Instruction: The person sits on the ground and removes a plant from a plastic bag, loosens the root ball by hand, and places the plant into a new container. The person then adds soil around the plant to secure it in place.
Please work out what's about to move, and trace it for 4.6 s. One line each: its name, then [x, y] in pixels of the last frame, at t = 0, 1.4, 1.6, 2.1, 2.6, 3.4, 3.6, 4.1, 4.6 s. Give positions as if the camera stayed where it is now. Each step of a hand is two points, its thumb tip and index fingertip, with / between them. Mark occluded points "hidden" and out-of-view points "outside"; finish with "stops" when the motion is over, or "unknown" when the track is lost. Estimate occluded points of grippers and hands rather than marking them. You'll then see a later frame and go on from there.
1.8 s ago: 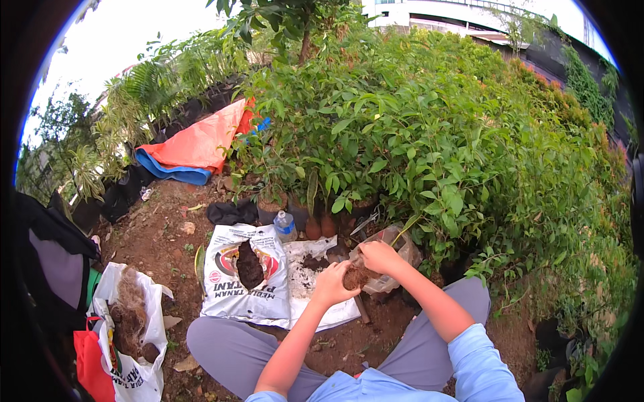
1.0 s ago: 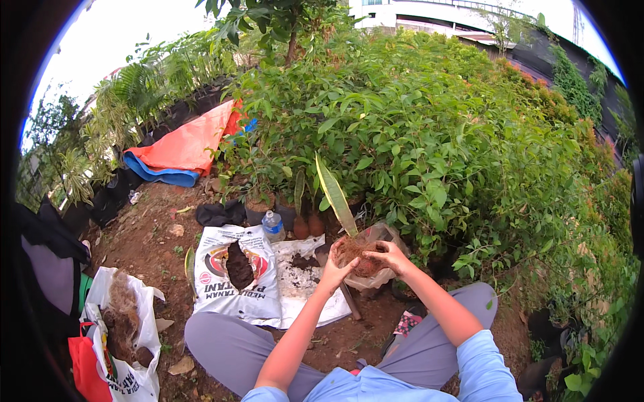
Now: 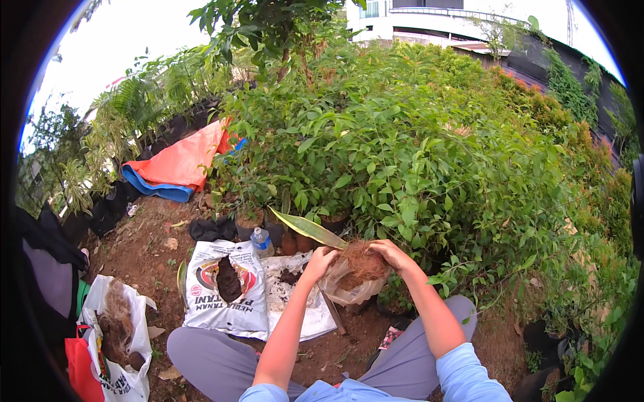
snake plant with fiber-wrapped root ball: [363, 258] [353, 247] [349, 244] [347, 250] [349, 250] [347, 258] [337, 262] [326, 264] [328, 265]
left hand: [337, 251]/[340, 255] [344, 256]/[340, 252] [348, 257]/[345, 251] [353, 266]/[351, 257] [350, 273]/[344, 266] [357, 283]/[356, 282] [354, 286]/[355, 285] [349, 286]/[350, 286] [342, 283]/[343, 282]
right hand: [369, 246]/[364, 250] [354, 247]/[364, 239] [351, 249]/[359, 239] [357, 248]/[349, 247] [350, 243]/[358, 237] [346, 249]/[358, 241] [339, 253]/[351, 244] [335, 250]/[340, 249] [337, 252]/[345, 252]

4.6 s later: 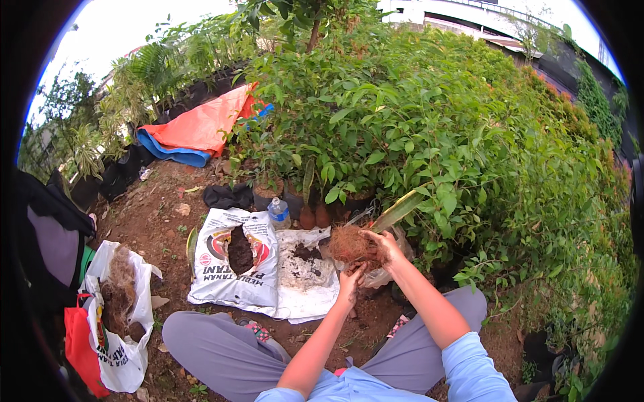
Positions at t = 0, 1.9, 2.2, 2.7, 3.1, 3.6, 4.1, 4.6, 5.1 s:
snake plant with fiber-wrapped root ball: [352, 244] [365, 250] [361, 236] [364, 231] [356, 238] [359, 247] [368, 255] [364, 245] [362, 237]
left hand: [364, 265]/[365, 264] [367, 257]/[361, 255] [364, 260]/[363, 252] [359, 262]/[354, 261] [378, 269]/[377, 268] [369, 266]/[370, 266] [351, 258]/[352, 259] [345, 229]/[338, 224] [353, 210]/[346, 210]
right hand: [364, 232]/[371, 232] [371, 235]/[376, 233] [375, 225]/[378, 224] [379, 222]/[382, 223] [373, 226]/[376, 226] [371, 230]/[372, 228] [373, 239]/[374, 231] [364, 231]/[367, 226] [363, 225]/[369, 221]

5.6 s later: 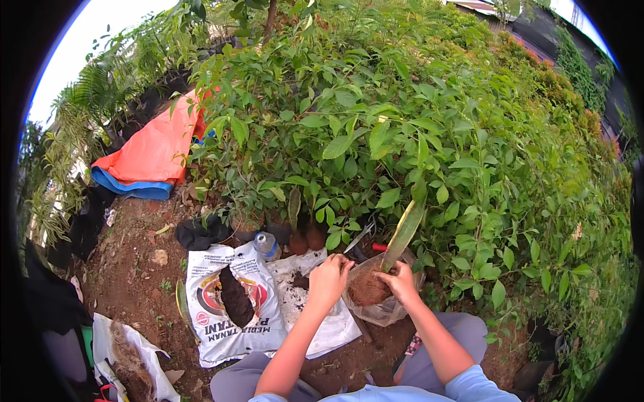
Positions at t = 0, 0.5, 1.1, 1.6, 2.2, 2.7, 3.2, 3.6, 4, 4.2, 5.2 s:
snake plant with fiber-wrapped root ball: [370, 285] [376, 295] [382, 291] [367, 290] [372, 287] [369, 292] [375, 305] [378, 314] [381, 306] [382, 301] [375, 283]
left hand: [351, 263]/[344, 265] [364, 288]/[355, 285] [380, 313]/[373, 307] [373, 324]/[372, 317] [362, 322]/[359, 318] [379, 321]/[376, 315] [370, 309]/[371, 303] [344, 299]/[340, 304] [354, 306]/[349, 303] [361, 311]/[356, 306] [375, 318]/[373, 316]
right hand: [375, 275]/[380, 267] [380, 280]/[383, 272] [390, 275]/[396, 267] [382, 277]/[386, 269] [388, 274]/[393, 267] [386, 279]/[390, 270] [389, 287]/[386, 276] [378, 298]/[377, 284] [380, 288]/[383, 275] [382, 284]/[387, 271] [396, 271]/[402, 267]

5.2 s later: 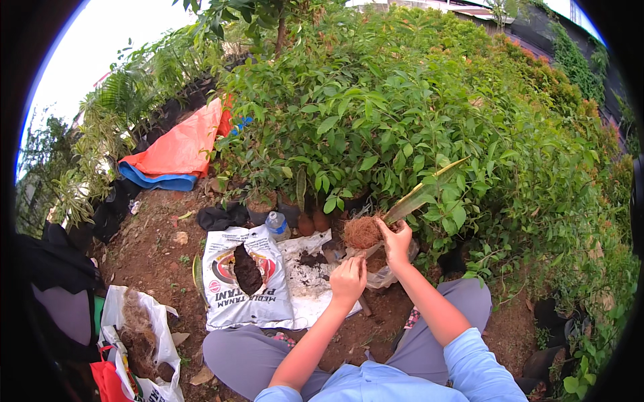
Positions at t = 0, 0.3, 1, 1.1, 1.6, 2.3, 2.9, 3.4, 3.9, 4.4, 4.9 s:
snake plant with fiber-wrapped root ball: [362, 232] [359, 234] [359, 249] [362, 250] [364, 255] [365, 248] [369, 244] [366, 238] [361, 241] [366, 237] [360, 236]
left hand: [362, 262]/[361, 260] [364, 263]/[365, 260] [342, 255]/[340, 252] [337, 250]/[338, 252] [334, 246]/[331, 254] [336, 247]/[337, 251] [358, 255]/[354, 251] [354, 253]/[350, 247] [337, 243]/[340, 242] [359, 255]/[359, 250] [365, 263]/[367, 255]
right hand: [379, 220]/[385, 219] [377, 220]/[381, 218] [373, 225]/[374, 220] [370, 228]/[371, 222] [360, 238]/[364, 233] [369, 228]/[377, 226] [376, 222]/[385, 221] [378, 221]/[385, 220] [371, 224]/[380, 223] [380, 220]/[386, 219] [378, 218]/[383, 216]

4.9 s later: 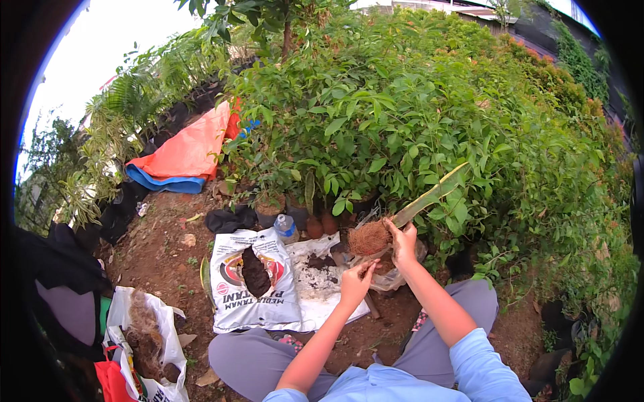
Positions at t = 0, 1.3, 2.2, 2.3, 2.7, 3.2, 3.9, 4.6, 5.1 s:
snake plant with fiber-wrapped root ball: [369, 238] [380, 249] [379, 242] [378, 242] [376, 241] [375, 254] [370, 258] [371, 269] [376, 261]
left hand: [374, 265]/[375, 257] [354, 251]/[350, 251] [368, 263]/[367, 258] [368, 264]/[368, 258] [370, 271]/[370, 269] [354, 263]/[357, 257] [344, 260]/[354, 255] [361, 260]/[380, 260] [361, 253]/[381, 254]
right hand: [387, 220]/[392, 219] [388, 225]/[394, 218] [397, 222]/[401, 218] [397, 222]/[401, 218] [395, 222]/[400, 216] [382, 230]/[384, 223] [372, 235]/[372, 230] [371, 245]/[370, 250] [369, 246]/[375, 242]

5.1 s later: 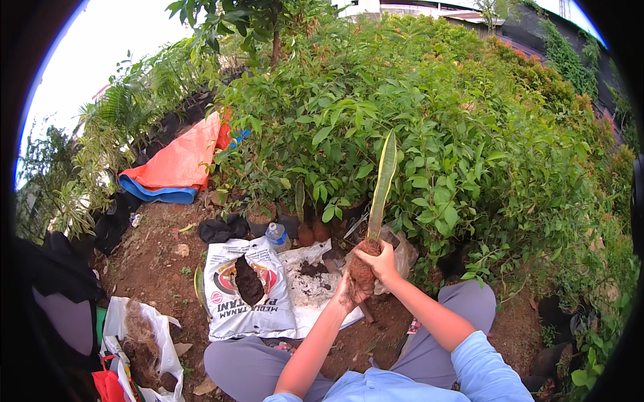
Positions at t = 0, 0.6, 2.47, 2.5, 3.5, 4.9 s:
snake plant with fiber-wrapped root ball: [365, 265] [367, 265] [363, 260] [363, 260] [376, 248] [366, 258]
left hand: [351, 259]/[370, 258] [358, 258]/[373, 261] [362, 270]/[370, 276] [362, 269]/[370, 276] [372, 266]/[369, 273] [376, 277]/[380, 283]
right hand: [357, 250]/[363, 246] [357, 251]/[363, 242] [367, 247]/[365, 239] [369, 246]/[365, 239] [376, 235]/[387, 225] [373, 239]/[365, 239]

